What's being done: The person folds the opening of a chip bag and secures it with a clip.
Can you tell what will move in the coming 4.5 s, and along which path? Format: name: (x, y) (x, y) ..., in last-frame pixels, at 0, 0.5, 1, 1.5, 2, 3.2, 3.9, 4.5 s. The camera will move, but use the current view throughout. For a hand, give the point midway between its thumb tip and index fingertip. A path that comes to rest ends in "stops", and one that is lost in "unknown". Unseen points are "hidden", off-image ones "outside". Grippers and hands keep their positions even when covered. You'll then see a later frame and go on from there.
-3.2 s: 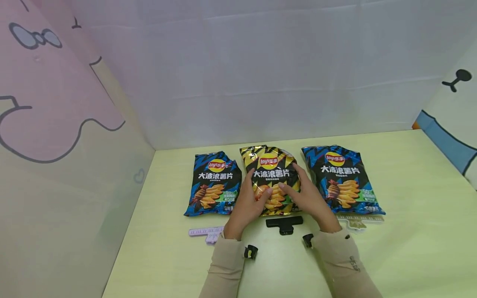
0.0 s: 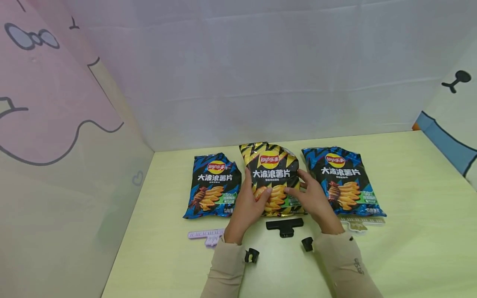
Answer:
right hand: (290, 178) (291, 176) (292, 176) (292, 174) (291, 174) (295, 171) stops

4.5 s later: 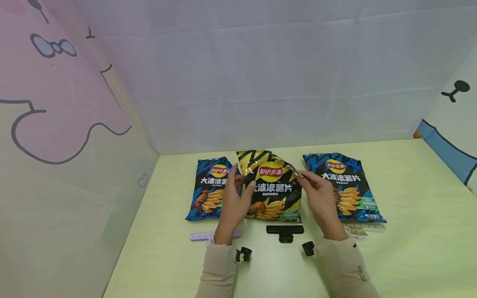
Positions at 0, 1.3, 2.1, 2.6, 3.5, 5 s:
left hand: (244, 172) (272, 161) (268, 162) (266, 165) stops

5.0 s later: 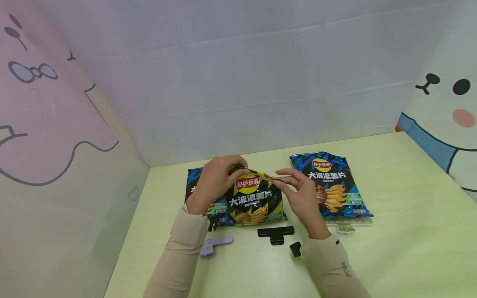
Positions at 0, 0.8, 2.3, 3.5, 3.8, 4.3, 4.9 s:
black bag clip: (277, 233) (277, 233) (270, 230) (271, 236) (268, 228) (271, 210) (275, 198)
right hand: (274, 177) (278, 194) (276, 224) (273, 234) (271, 226) (273, 213) (273, 200)

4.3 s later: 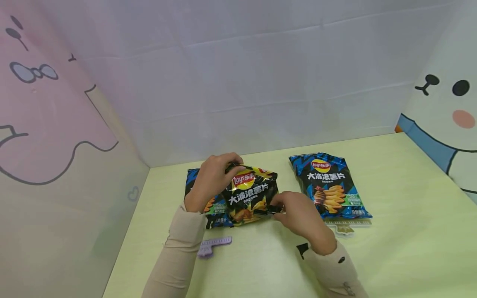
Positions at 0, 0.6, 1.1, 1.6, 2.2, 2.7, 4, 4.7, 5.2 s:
yellow and black chip bag: (249, 195) (250, 195) (251, 197) (252, 198) (253, 199) (255, 199) (260, 204) stops
black bag clip: (269, 210) (273, 198) (274, 190) (275, 186) (275, 183) (276, 184) (274, 186) (273, 182) (273, 180)
left hand: (243, 168) (246, 169) (247, 171) (248, 173) (250, 175) (251, 177) (252, 183) (248, 174) (238, 180)
right hand: (271, 213) (271, 200) (273, 192) (278, 186) (278, 186) (279, 187) (274, 186) (276, 181) (275, 179)

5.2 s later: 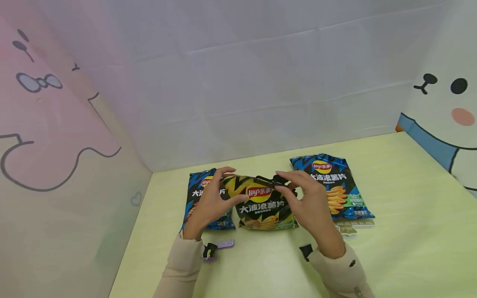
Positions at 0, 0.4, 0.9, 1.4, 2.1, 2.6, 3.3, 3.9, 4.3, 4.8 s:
yellow and black chip bag: (262, 204) (262, 202) (262, 197) (262, 191) stops
black bag clip: (274, 181) (274, 180) (275, 172) (274, 164) (272, 165) (277, 172) stops
left hand: (240, 182) (243, 195) (241, 194) (243, 178) (240, 176) (241, 173) (250, 173) (264, 173) (274, 174) (286, 176)
right hand: (276, 181) (276, 179) (282, 174) (283, 174) (283, 174) (286, 173) (297, 171) (324, 167) (326, 168) (343, 168)

